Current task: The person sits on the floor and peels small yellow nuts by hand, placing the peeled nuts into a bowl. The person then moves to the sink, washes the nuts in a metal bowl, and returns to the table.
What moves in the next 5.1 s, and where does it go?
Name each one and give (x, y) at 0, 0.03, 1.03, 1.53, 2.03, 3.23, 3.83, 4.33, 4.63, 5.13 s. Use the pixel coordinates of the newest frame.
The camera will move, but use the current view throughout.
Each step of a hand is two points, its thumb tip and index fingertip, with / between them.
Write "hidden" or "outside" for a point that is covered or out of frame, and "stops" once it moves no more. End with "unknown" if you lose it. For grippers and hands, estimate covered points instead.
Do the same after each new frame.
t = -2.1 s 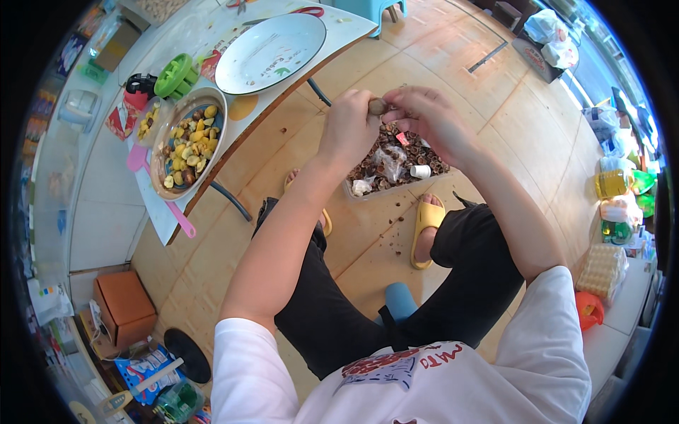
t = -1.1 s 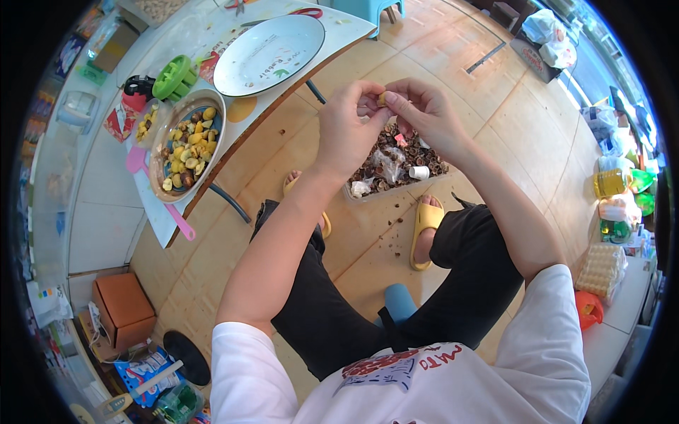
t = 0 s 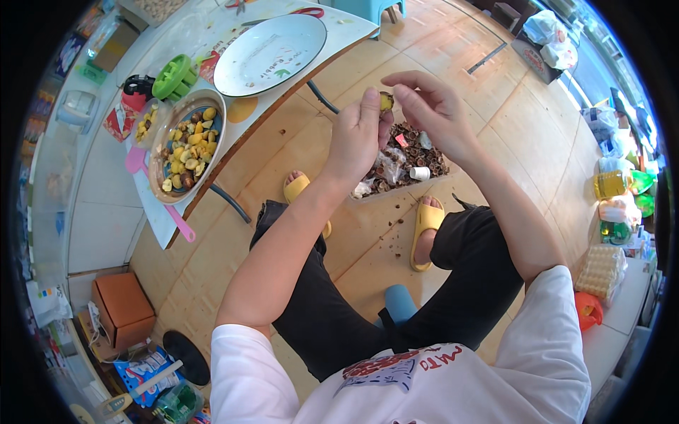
chestnut: (386, 102) (386, 101) (401, 111) (395, 115) hidden (325, 331) (296, 318) (357, 175) (418, 123) (421, 117)
left hand: (371, 88)/(391, 120) (372, 88)/(391, 120) (394, 100)/(401, 129) (403, 119)/(405, 138) (400, 134)/(381, 143) (305, 355)/(297, 354) (300, 313)/(299, 312) (371, 182)/(355, 155) (427, 130)/(425, 95) (404, 111)/(402, 116)
right hand: (399, 94)/(387, 92) (397, 94)/(386, 93) (400, 94)/(397, 105) (402, 106)/(405, 109) (394, 104)/(393, 105) (409, 273)/(412, 270) (385, 307)/(390, 304) (386, 165)/(375, 184) (440, 119)/(420, 127) (439, 109)/(412, 112)

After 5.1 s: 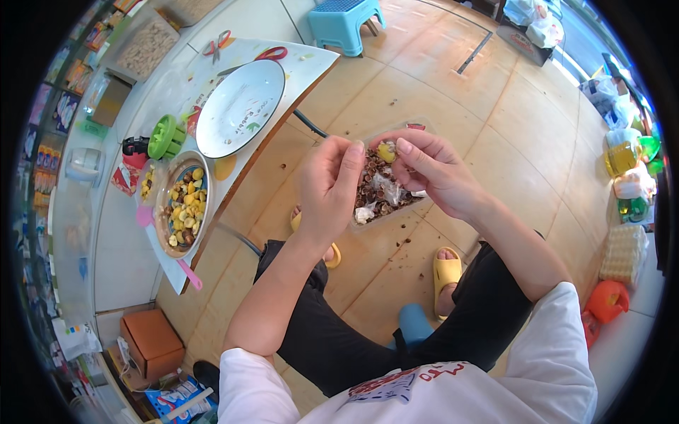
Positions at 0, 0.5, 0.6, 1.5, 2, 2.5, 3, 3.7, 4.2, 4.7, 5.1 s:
chestnut: (386, 152) (383, 162) (385, 160) (400, 169) (376, 150) (286, 157) (209, 169) hidden hidden hidden hidden
tan bowl of peeled chestnuts: (182, 204) (182, 204) (182, 204) (182, 204) (182, 204) (182, 204) (182, 204) (182, 204) (188, 206) (332, 237) (436, 217)
left hand: (365, 151)/(366, 155) (374, 146)/(385, 178) (376, 146)/(387, 176) (397, 164)/(392, 179) (384, 160)/(382, 148) (384, 170)/(381, 156) (372, 197)/(373, 168) (373, 213)/(370, 192) (365, 217)/(362, 187) (348, 222)/(343, 198) (239, 226)/(229, 212)
right hand: (402, 140)/(376, 148) (394, 153)/(378, 155) (392, 167)/(380, 155) (414, 165)/(395, 157) (403, 133)/(406, 134) (383, 153)/(389, 162) (216, 178)/(215, 160) (224, 179)/(245, 181) (210, 197)/(217, 196) (402, 229)/(392, 232) (483, 231)/(476, 228)

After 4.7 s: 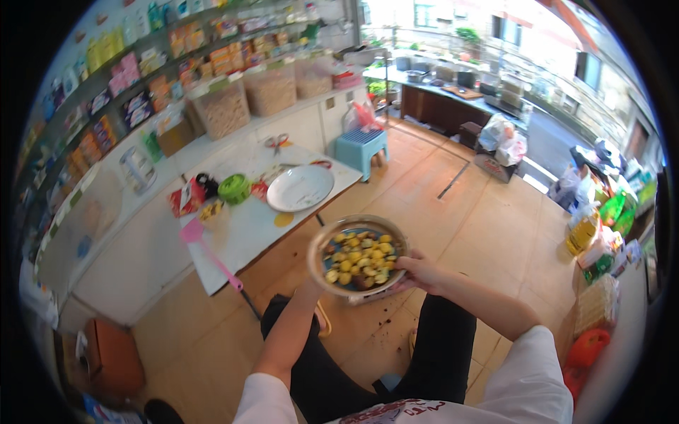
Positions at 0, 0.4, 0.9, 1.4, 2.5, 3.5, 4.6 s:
tan bowl of peeled chestnuts: (359, 257) (413, 261) (418, 265) (413, 268) (395, 303) (400, 302) (392, 298)
small clear plastic tub: (213, 213) (213, 213) (219, 213) (221, 212) (381, 274) (394, 280) (347, 241)
left hand: (355, 279)/(353, 265) (289, 256)/(281, 249) (211, 217)/(225, 224) (217, 219)/(223, 225) (372, 299)/(357, 276) (366, 306)/(369, 283) (324, 258)/(326, 252)
right hand: (394, 261)/(388, 266) (443, 276)/(439, 276) (448, 286)/(444, 285) (444, 286)/(440, 283) (417, 321)/(412, 315) (415, 321)/(411, 309) (418, 323)/(413, 314)

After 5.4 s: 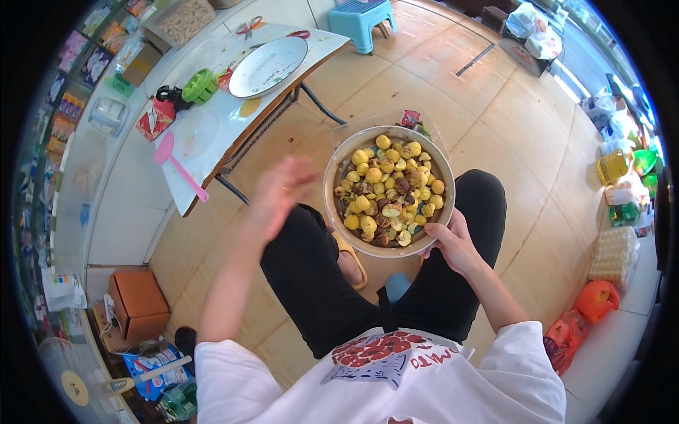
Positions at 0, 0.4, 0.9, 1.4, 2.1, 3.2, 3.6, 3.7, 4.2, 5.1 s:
tan bowl of peeled chestnuts: (389, 192) (394, 162) (367, 153) (399, 103) hidden hidden hidden hidden hidden outside
left hand: (284, 158)/(300, 161) (334, 153)/(358, 153) (312, 165)/(329, 168) (346, 133)/(363, 143) outside outside outside outside outside outside
right hand: (428, 226)/(424, 208) (434, 210)/(424, 196) (408, 249)/(415, 248) (410, 242)/(406, 238) (570, 249)/(574, 250) (564, 42)/(563, 46) (550, 20)/(549, 24) (548, 14)/(548, 17) unknown

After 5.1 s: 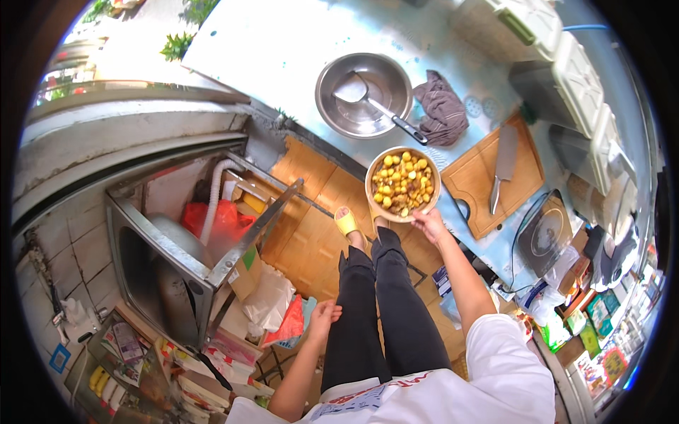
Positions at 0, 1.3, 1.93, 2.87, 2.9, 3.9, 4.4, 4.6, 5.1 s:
tan bowl of peeled chestnuts: (403, 183) (409, 155) stops
black wok: (159, 291) (186, 281) (163, 289) (152, 302) (153, 298) (162, 290) stops
metal tap handle: hidden (53, 275) (53, 275) (52, 287) (52, 288) (52, 304) stops
left hand: (330, 301)/(334, 301) (230, 334)/(222, 334) (218, 341)/(220, 346) (217, 364)/(217, 362) (220, 362)/(221, 360) (233, 352)/(233, 350) (231, 356)/(231, 354) (229, 360)/(230, 357) (226, 360)/(227, 358)
right hand: (414, 211)/(412, 208) (219, 208)/(227, 202) (188, 269)/(188, 258) (58, 301)/(49, 288) (58, 302)/(50, 288) (48, 280)/(54, 280) (59, 265)/(55, 261) (161, 265)/(167, 257) (205, 306)/(219, 297)

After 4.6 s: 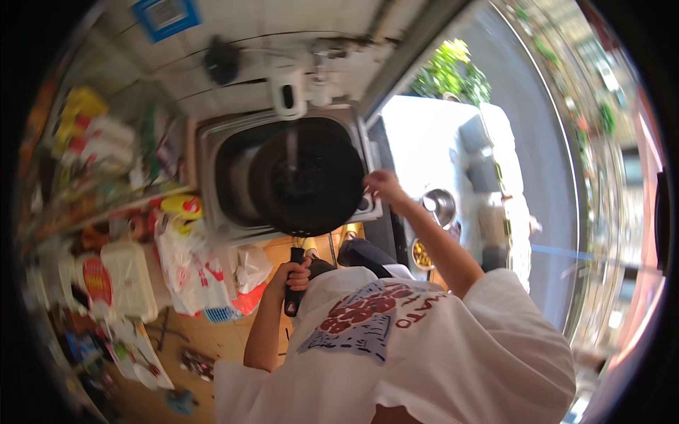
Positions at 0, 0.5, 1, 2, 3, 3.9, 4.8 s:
black wok: (306, 178) (306, 181) (305, 178) (273, 185) (258, 181) (273, 193) (287, 180)
metal spatula: (435, 217) (435, 217) (435, 217) (435, 217) (457, 216) (478, 190) hidden
left hand: (300, 269)/(298, 269) (289, 269)/(287, 268) (289, 266)/(288, 264) (282, 272)/(276, 271) (282, 278)/(275, 276) (289, 273)/(283, 272) (309, 263)/(303, 265)
right hand: (364, 179)/(364, 180) (328, 221)/(326, 226) (327, 221)/(323, 222) (434, 239)/(439, 238) (445, 231)/(453, 239) (474, 221)/(465, 212) (470, 216)/(469, 211)

